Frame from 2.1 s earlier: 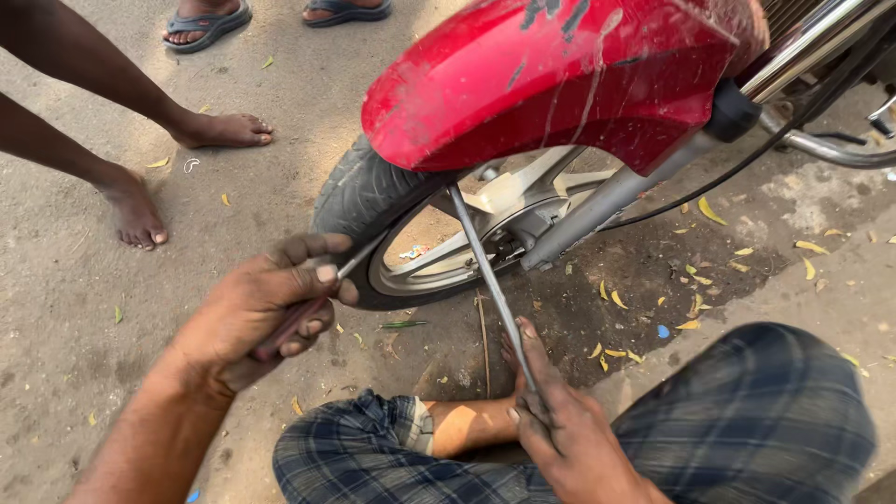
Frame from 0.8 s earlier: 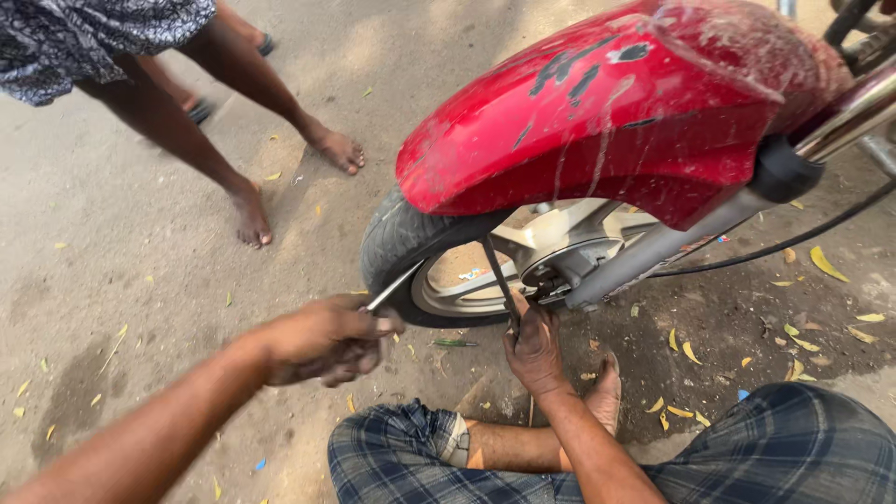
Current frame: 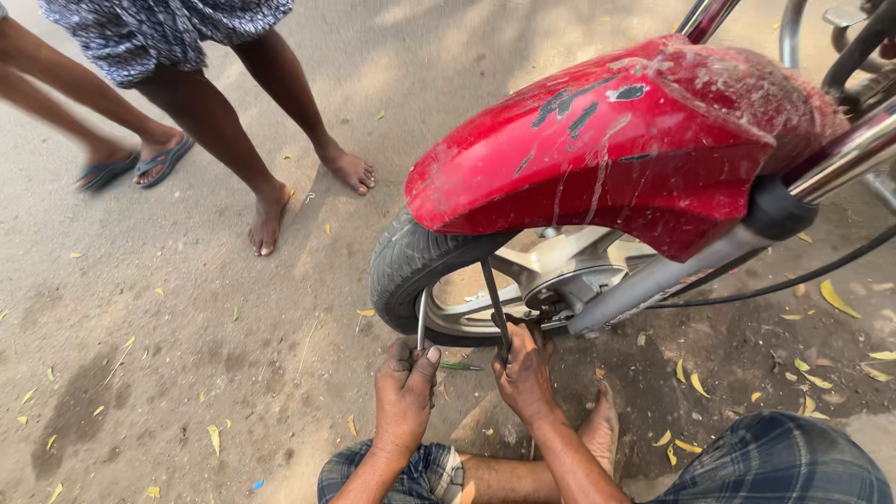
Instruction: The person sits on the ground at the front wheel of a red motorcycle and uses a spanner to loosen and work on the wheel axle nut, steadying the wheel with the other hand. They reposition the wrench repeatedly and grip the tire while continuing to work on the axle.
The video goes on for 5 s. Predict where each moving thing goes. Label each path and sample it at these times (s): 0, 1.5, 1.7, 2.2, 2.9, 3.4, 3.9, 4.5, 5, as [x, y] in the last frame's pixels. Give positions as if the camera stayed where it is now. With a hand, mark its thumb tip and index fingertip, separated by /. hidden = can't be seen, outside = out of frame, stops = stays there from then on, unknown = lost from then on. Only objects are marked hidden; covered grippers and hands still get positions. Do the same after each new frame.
red-handled screwdriver: [421, 340] [460, 289] [462, 287] [483, 293] [416, 280] [465, 280] [521, 340] [584, 312] [565, 330]
long metal tire lever: [497, 311] [527, 288] [527, 286] [529, 276] [535, 267] [539, 265] [535, 260] [534, 246] [500, 268]
left hand: [434, 350]/[432, 357] [479, 282]/[477, 280] [478, 283]/[471, 279] [508, 296]/[504, 299] [424, 281]/[415, 281] [470, 281]/[475, 278] [518, 349]/[519, 349] [563, 286]/[527, 265] [536, 290]/[503, 264]
right hand: [500, 355]/[502, 321] [535, 343]/[544, 315] [525, 328]/[534, 307] [535, 316]/[523, 313] [544, 320]/[551, 305] [543, 312]/[547, 296] [543, 309]/[548, 294] [537, 321]/[540, 308] [538, 332]/[533, 317]

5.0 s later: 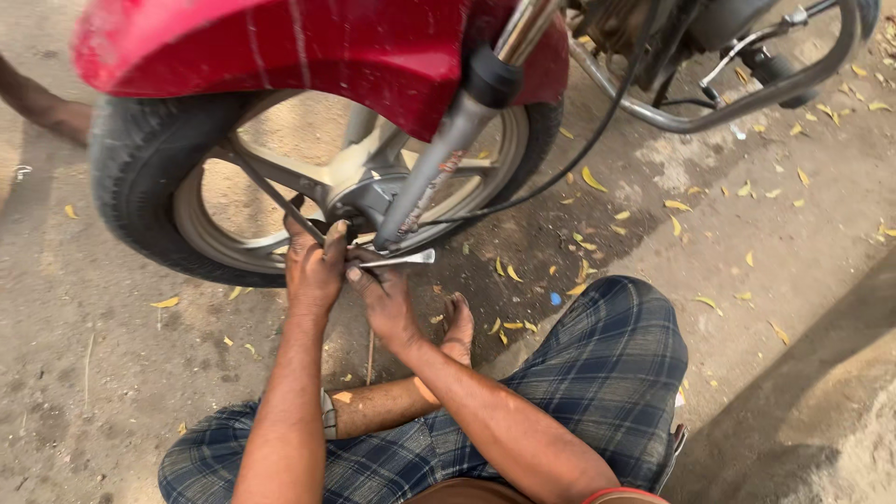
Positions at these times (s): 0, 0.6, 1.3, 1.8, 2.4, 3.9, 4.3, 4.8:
red-handled screwdriver: [378, 260] [487, 275] [543, 284] [560, 210] [567, 207] [533, 243] [537, 244] [516, 246]
long metal tire lever: [297, 214] [295, 210] [301, 214] [295, 221] [330, 213] [306, 210] stops
left hand: [341, 228]/[301, 210] [343, 214]/[324, 181] [340, 221]/[338, 203] [339, 231]/[325, 193] [355, 216]/[339, 198] [346, 244]/[333, 219] [331, 246]/[328, 216] [344, 244]/[328, 208]
right hand: [351, 268]/[345, 256] [481, 271]/[480, 274] [546, 297]/[545, 285] [546, 230]/[557, 216] [565, 215]/[571, 199] [502, 248]/[500, 262] [505, 250]/[503, 266] [487, 261]/[490, 275]

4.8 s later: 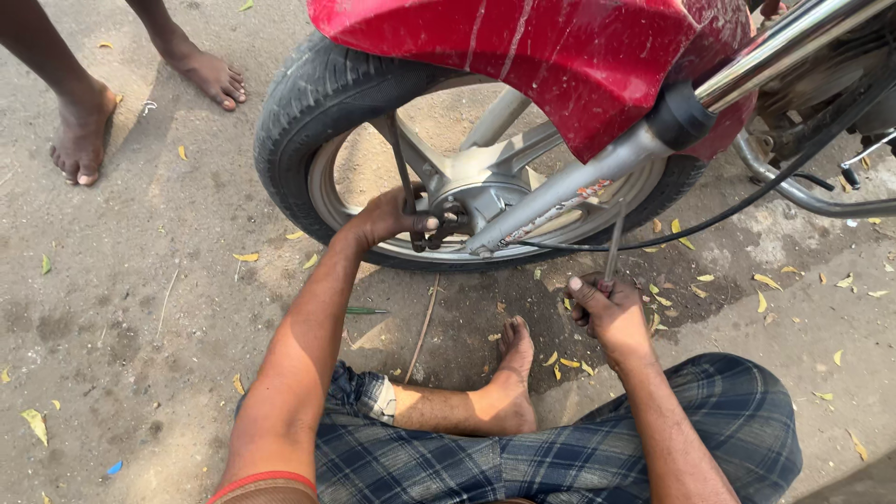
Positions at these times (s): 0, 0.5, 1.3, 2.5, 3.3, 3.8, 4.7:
red-handled screwdriver: [609, 274] [608, 256] [592, 257] [631, 237] [632, 267] [536, 311] [539, 402]
long metal tire lever: [406, 185] [419, 190] [418, 182] [431, 237] [467, 215] [485, 204] hidden
motorcycle front wheel with red fender: [473, 154] [473, 154] [473, 154] [486, 189] [472, 194] [481, 179] [497, 277]
left hand: [436, 229]/[425, 189] [437, 225]/[426, 198] [431, 189]/[421, 167] [436, 234]/[437, 229] [479, 234]/[462, 189] [468, 262]/[449, 173] [515, 299]/[524, 240]
right hand: [574, 282]/[572, 296] [571, 263]/[565, 275] [556, 267]/[554, 273] [618, 225]/[591, 202] [599, 246]/[580, 249] [544, 345]/[551, 322] [572, 454]/[556, 413]

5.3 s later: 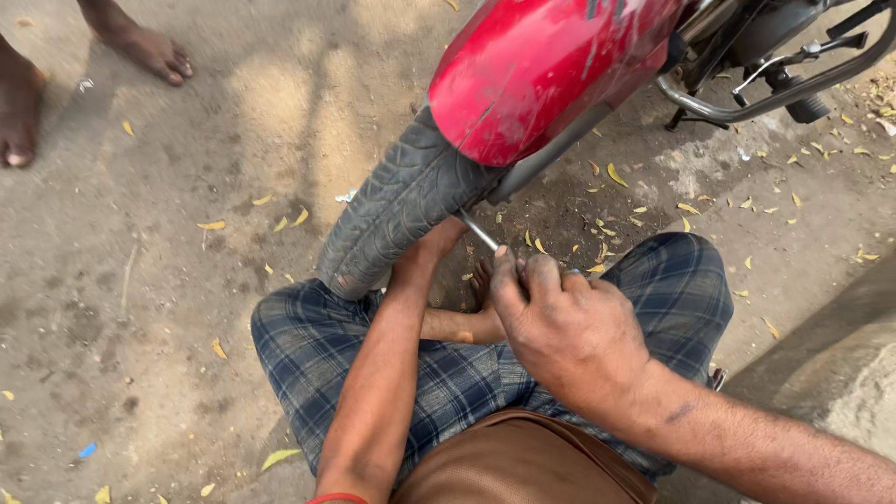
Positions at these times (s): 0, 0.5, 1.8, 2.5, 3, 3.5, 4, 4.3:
red-handled screwdriver: [496, 248] [505, 246] [497, 224] [532, 239] [586, 266] [548, 256] [521, 267] [499, 260]
long metal tire lever: hidden hidden hidden hidden [477, 201] [491, 186] [511, 193] [514, 186]
left hand: [470, 211]/[453, 175] [479, 220]/[459, 186] [490, 213]/[454, 176] [499, 233]/[463, 201] [450, 200]/[440, 187] [472, 231]/[439, 197] [491, 232]/[447, 173] [494, 229]/[447, 166]
right hand: [530, 318]/[515, 266] [544, 295]/[517, 247] [524, 254]/[489, 208] [549, 273]/[561, 249] [600, 294]/[600, 266] [556, 273]/[556, 257] [548, 305]/[544, 258] [527, 302]/[521, 255]

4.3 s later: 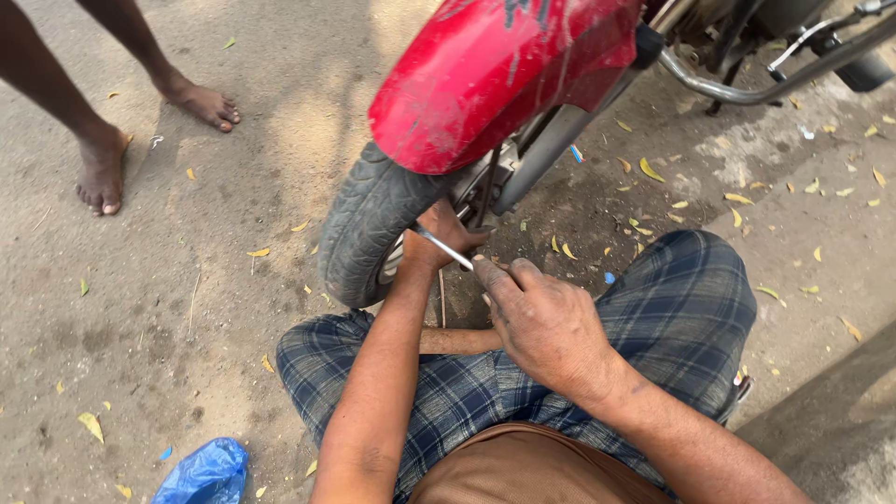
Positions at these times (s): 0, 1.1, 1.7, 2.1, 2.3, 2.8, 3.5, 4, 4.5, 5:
red-handled screwdriver: [468, 265] [463, 263] [442, 270] [430, 280] [426, 283] [397, 300] [367, 271] [413, 271] [430, 282] [455, 296]
long metal tire lever: [486, 193] [506, 189] stops
motorcycle front wheel with red fender: [445, 171] [451, 176] [431, 186] [445, 184] [442, 185] [442, 181] [433, 175] [434, 186] [422, 146] [422, 146]
left hand: [490, 235]/[441, 178] [496, 247]/[447, 192] [449, 258]/[381, 182] [446, 241]/[394, 184] [423, 230]/[385, 181] [415, 244]/[339, 158] [412, 241]/[347, 160] [377, 224]/[359, 180] [409, 329]/[399, 302] [476, 296]/[495, 285]
right hand: [492, 304]/[481, 259] [486, 305]/[474, 261] [440, 326]/[442, 275] [395, 354]/[425, 305] [385, 383]/[409, 333] [328, 413]/[325, 366] [302, 350]/[294, 317] [381, 332]/[376, 287] [431, 356]/[433, 303] [539, 255]/[534, 249]

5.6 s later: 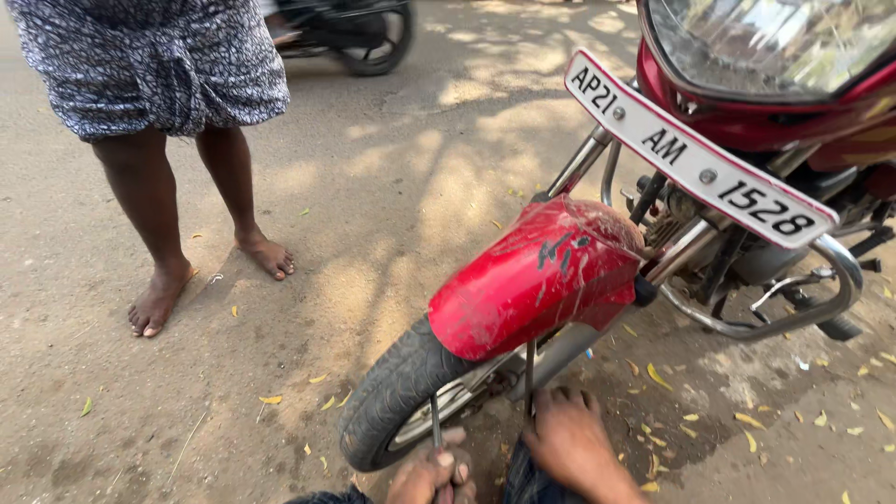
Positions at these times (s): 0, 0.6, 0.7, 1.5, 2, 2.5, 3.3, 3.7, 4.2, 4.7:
red-handled screwdriver: [440, 451] [397, 452] [387, 452] [363, 379] [378, 413] [335, 386] [370, 322] [370, 323] [350, 354] [358, 318]
long metal tire lever: [529, 381] [508, 364] [498, 362] [472, 344] [467, 331] [465, 337] [482, 376] [485, 379] [494, 397] [503, 390]
left hand: [441, 456]/[453, 439] [401, 438]/[424, 425] [393, 428]/[417, 418] [388, 407]/[362, 416] [394, 421]/[385, 424] [322, 419]/[324, 381] [331, 339]/[324, 344] [319, 340]/[324, 338] [336, 375]/[339, 363] [342, 319]/[339, 317]
right hand: [529, 420]/[539, 393] [485, 381]/[488, 370] [469, 372]/[484, 352] [442, 338]/[463, 329] [444, 323]/[452, 320] [444, 323]/[448, 317] [452, 353]/[459, 318] [455, 348]/[456, 307] [475, 363]/[490, 345] [487, 396]/[505, 352]

